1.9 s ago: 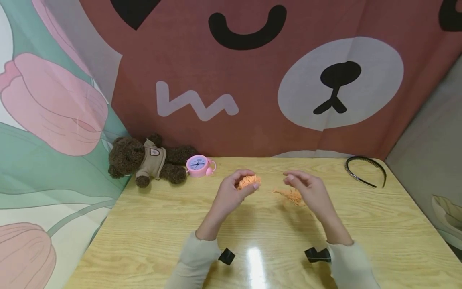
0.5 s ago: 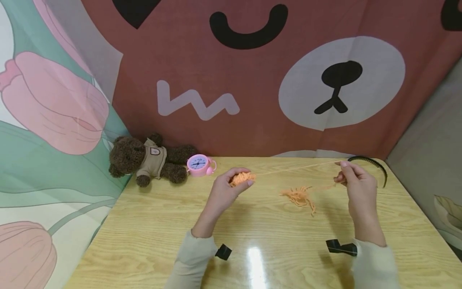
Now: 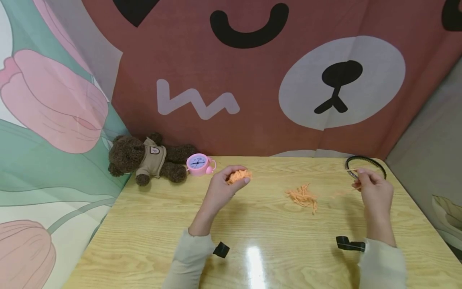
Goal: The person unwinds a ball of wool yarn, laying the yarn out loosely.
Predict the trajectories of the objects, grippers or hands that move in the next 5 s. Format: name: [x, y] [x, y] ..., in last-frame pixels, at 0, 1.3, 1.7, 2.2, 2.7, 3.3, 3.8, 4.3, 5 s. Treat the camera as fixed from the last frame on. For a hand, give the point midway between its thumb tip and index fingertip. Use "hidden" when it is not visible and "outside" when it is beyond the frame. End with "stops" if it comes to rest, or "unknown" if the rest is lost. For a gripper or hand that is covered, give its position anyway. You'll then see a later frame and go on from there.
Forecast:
orange yarn ball: [239, 176] [255, 190] [253, 190] [249, 187] [245, 181] [249, 182] [252, 184] [249, 183] [240, 175]
left hand: [250, 174] [267, 188] [266, 190] [262, 187] [256, 181] [261, 180] [264, 181] [262, 182] [250, 174]
right hand: [360, 169] [272, 196] [296, 177] [349, 163] [358, 165] [283, 180] [271, 196] [324, 165] [324, 174]

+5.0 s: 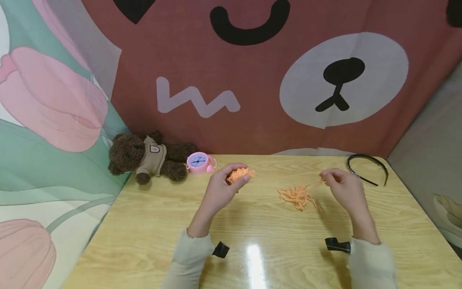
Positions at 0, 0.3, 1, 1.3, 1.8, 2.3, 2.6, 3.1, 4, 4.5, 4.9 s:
orange yarn ball: [240, 174] [243, 175] [246, 176] [244, 175] [248, 175] [232, 161] [224, 163] [223, 165] [242, 173] [247, 176] [242, 174]
left hand: [251, 173] [253, 174] [254, 173] [253, 173] [253, 173] [235, 160] [231, 158] [229, 159] [249, 169] [257, 172] [251, 169]
right hand: [325, 173] [302, 182] [263, 196] [289, 179] [331, 161] [343, 159] [348, 159] [369, 159] [265, 184] [268, 184] [315, 162]

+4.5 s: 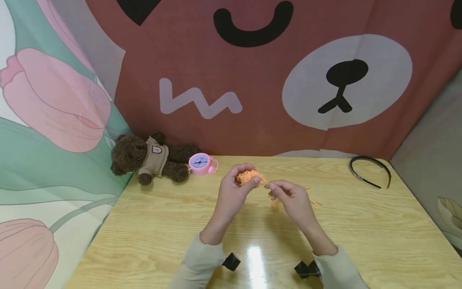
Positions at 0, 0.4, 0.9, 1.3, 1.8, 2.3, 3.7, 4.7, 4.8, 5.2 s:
orange yarn ball: [250, 177] [245, 175] [233, 169] [239, 172] [247, 177] [251, 181] [236, 171] [254, 181] stops
left hand: [260, 173] [254, 170] [242, 165] [248, 168] [258, 175] [263, 180] [244, 168] [262, 177] stops
right hand: [271, 186] [318, 164] [376, 162] [335, 175] [294, 180] [272, 190] [382, 171] [269, 193] [273, 191] [294, 176]

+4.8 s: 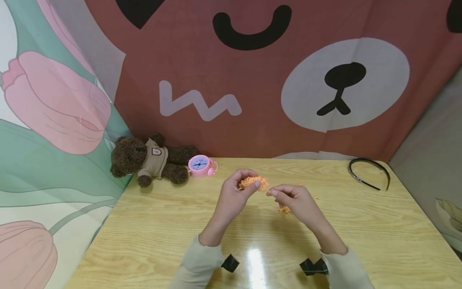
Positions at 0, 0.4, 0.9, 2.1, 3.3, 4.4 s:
left hand: [261, 179] [261, 180] [255, 176] [254, 175] [256, 179] [253, 173]
right hand: [271, 193] [293, 178] [329, 166] [315, 172] [300, 173] [335, 163]

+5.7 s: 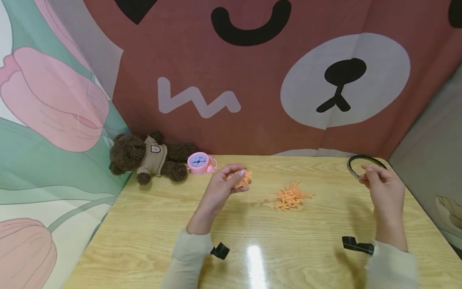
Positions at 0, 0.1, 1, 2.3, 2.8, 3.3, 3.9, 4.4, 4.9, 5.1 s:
orange yarn ball: [241, 178] [243, 180] [253, 185] [241, 174] [246, 179] [253, 184] [249, 181] stops
left hand: [248, 171] [251, 173] [267, 184] [250, 172] [256, 174] [263, 182] [260, 180] [255, 176] [258, 182] [254, 177]
right hand: [366, 167] [354, 167] [264, 198] [379, 164] [341, 165] [263, 195] [302, 172] [347, 161] [369, 160] [373, 160]

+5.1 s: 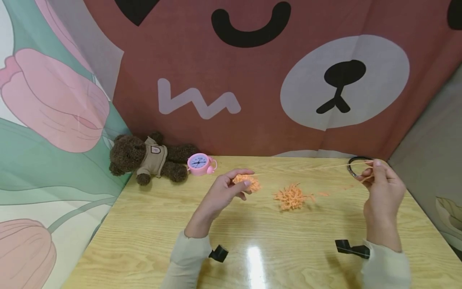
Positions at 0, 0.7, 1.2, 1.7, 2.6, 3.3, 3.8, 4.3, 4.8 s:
orange yarn ball: [247, 182] [230, 164] [227, 163] [243, 171] [255, 182] [242, 171] [240, 171] [250, 179] [255, 184]
left hand: [254, 178] [234, 162] [230, 161] [248, 169] [263, 181] [249, 171] [246, 170] [258, 178] [263, 183]
right hand: [373, 161] [382, 163] [387, 169] [319, 168] [294, 175] [366, 162] [370, 169] [303, 170] [268, 190]

